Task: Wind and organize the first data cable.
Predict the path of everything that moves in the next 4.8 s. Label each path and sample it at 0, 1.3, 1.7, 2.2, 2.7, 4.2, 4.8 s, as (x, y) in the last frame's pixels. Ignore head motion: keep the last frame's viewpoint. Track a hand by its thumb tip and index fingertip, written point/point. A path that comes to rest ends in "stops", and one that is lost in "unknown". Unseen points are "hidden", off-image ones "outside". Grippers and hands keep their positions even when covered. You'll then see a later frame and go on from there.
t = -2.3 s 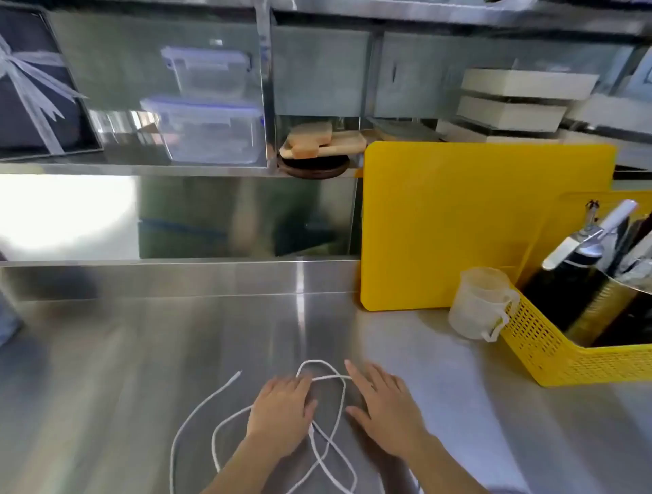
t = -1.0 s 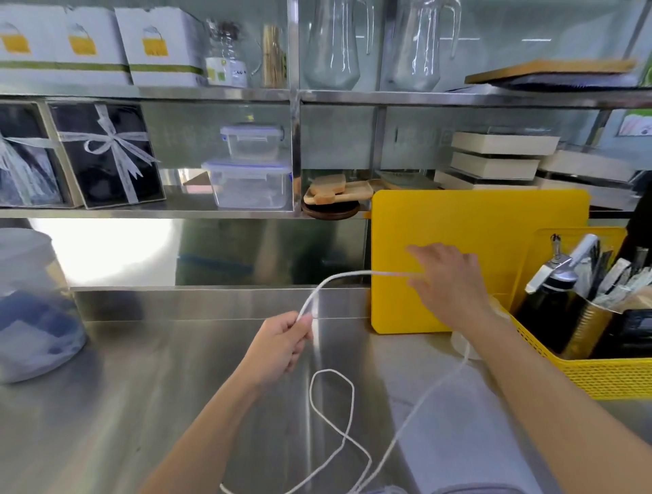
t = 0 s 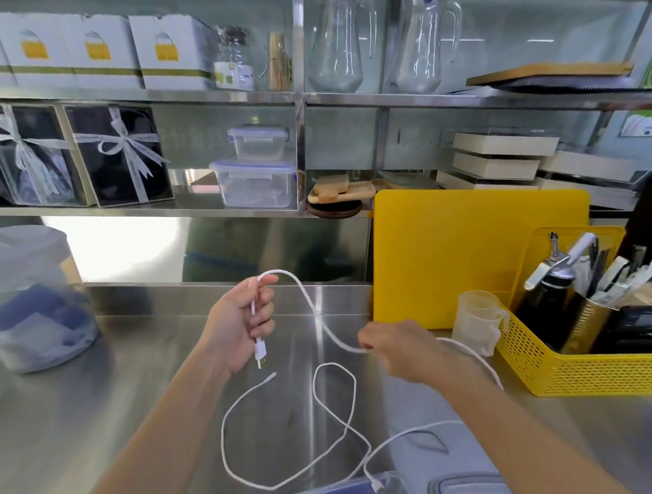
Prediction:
white data cable with USB-A plug: (351, 348) (328, 376) (324, 321) (339, 315) (280, 309) (281, 286) (285, 367)
left hand: (260, 281)/(280, 281) (326, 322)/(320, 357) (298, 305)/(282, 329) (319, 329)/(304, 360) (241, 268)/(241, 287) (244, 261)/(257, 272) (294, 297)/(301, 327)
right hand: (372, 344)/(366, 343) (312, 336)/(326, 355) (366, 296)/(374, 295) (395, 258)/(402, 266) (362, 376)/(338, 363) (389, 290)/(379, 269) (309, 373)/(296, 374)

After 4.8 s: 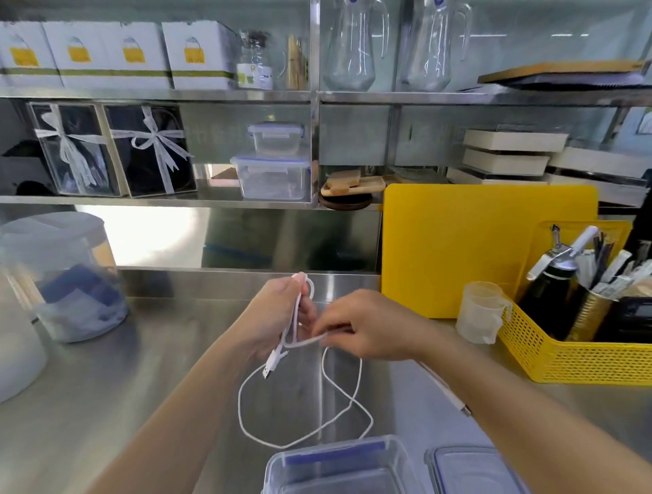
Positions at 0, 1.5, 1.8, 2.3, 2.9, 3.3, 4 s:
white data cable with USB-A plug: (297, 328) (329, 317) (329, 314) (339, 331) (326, 321) (342, 335) (352, 354)
left hand: (306, 272)/(312, 297) (308, 284)/(323, 284) (311, 285)/(325, 288) (318, 296)/(334, 295) (300, 294)/(317, 289) (324, 300)/(336, 298) (336, 337)/(341, 347)
right hand: (318, 334)/(307, 335) (360, 310)/(363, 328) (356, 296)/(357, 293) (336, 342)/(340, 300) (347, 322)/(342, 333) (352, 305)/(344, 322) (360, 317)/(363, 342)

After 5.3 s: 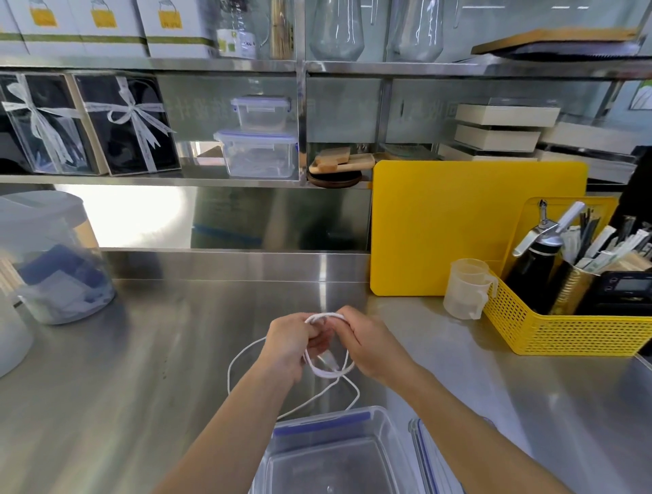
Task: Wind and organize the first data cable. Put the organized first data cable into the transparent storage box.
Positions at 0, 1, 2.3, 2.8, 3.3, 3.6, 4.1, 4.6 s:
white data cable with USB-A plug: (328, 348) (310, 363) (330, 378) (321, 442) outside outside outside (304, 492)
thin white data cable with small plugs: (328, 387) (328, 387) (328, 387) (328, 387) (328, 387) (328, 387) (328, 387) (321, 360)
left hand: (315, 338)/(331, 327) (296, 332)/(307, 346) (318, 345)/(329, 363) (310, 431)/(301, 424) (285, 466)/(288, 443) (292, 459)/(295, 443) (302, 458)/(295, 446) (322, 378)/(314, 375)
right hand: (328, 314)/(329, 327) (341, 363)/(324, 353) (338, 343)/(346, 356) (325, 415)/(342, 417) (319, 466)/(326, 479) (325, 469)/(325, 470) (322, 480)/(332, 476) (349, 373)/(333, 371)

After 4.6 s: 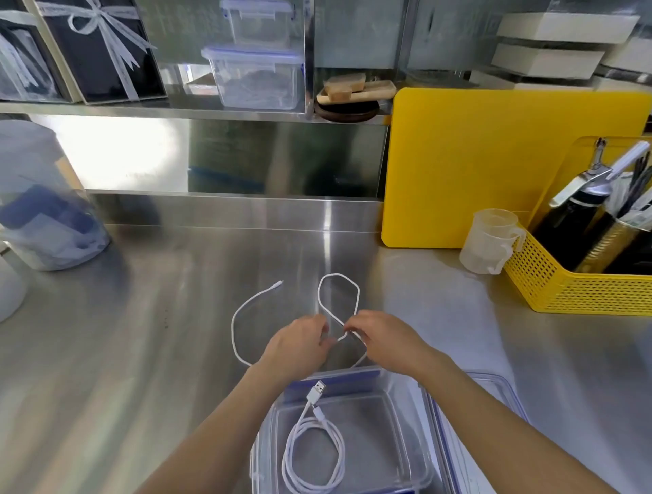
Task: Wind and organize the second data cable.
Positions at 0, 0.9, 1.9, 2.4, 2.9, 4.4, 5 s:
thin white data cable with small plugs: (334, 324) (354, 312) (334, 62) (364, 128) (319, 276) (321, 182) (247, 152)
left hand: (331, 335)/(322, 331) (339, 270)/(336, 294) (77, 19)/(65, 11) (138, 92)/(138, 97) (275, 190)/(300, 208) (258, 168)/(267, 194) (154, 133)/(160, 140)
right hand: (360, 331)/(342, 327) (347, 286)/(347, 282) (467, 157)/(482, 150) (457, 175)/(464, 177) (362, 264)/(365, 271) (413, 202)/(418, 193) (398, 229)/(380, 217)

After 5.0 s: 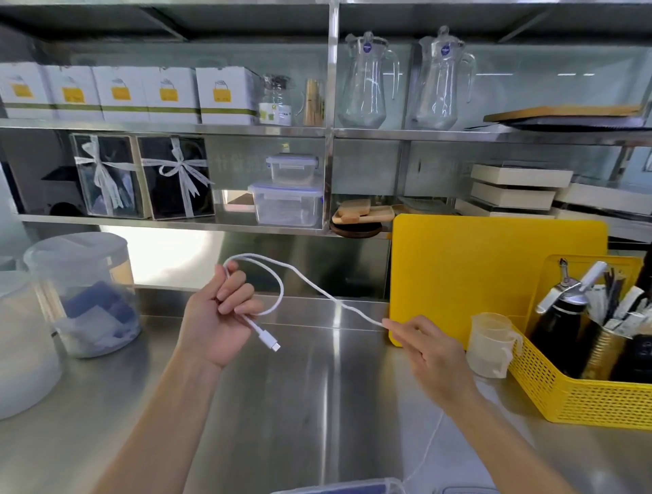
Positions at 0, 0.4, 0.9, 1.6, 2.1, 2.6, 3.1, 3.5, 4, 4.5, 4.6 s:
thin white data cable with small plugs: (295, 280) (310, 367) (346, 347) (340, 346) (369, 350) (361, 352) (314, 334) (321, 378) (352, 395) (342, 375) (343, 375)
left hand: (228, 259)/(235, 265) (301, 290)/(312, 305) (346, 332)/(348, 363) (328, 319)/(322, 342) (368, 333)/(368, 361) (356, 340)/(351, 359) (294, 291)/(300, 307) (341, 321)/(344, 349) (356, 344)/(354, 372) (338, 328)/(332, 346) (336, 329)/(331, 349)
right hand: (396, 329)/(382, 320) (354, 352)/(338, 353) (347, 335)/(359, 336) (373, 326)/(381, 331) (405, 338)/(412, 342) (416, 304)/(420, 306) (364, 392)/(342, 366) (333, 374)/(326, 372) (347, 357)/(342, 352) (364, 346)/(353, 349) (364, 356)/(366, 370)

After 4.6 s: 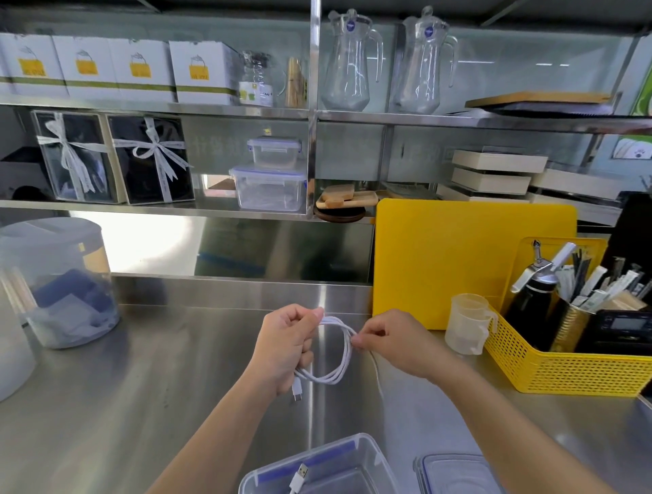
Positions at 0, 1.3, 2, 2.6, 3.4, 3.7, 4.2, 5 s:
thin white data cable with small plugs: (328, 353) (347, 363) (338, 353) (358, 377) (348, 379) (334, 369) (333, 377) (348, 408)
left hand: (321, 310)/(317, 328) (338, 321)/(330, 342) (324, 314)/(325, 333) (328, 367)/(322, 382) (336, 366)/(322, 364) (325, 362)/(317, 362) (315, 365)/(317, 363) (331, 388)/(335, 397)
right hand: (349, 335)/(351, 348) (346, 369)/(334, 346) (351, 327)/(341, 332) (359, 340)/(352, 351) (350, 350)/(347, 361) (339, 366)/(334, 366) (352, 384)/(345, 381) (367, 398)/(362, 403)

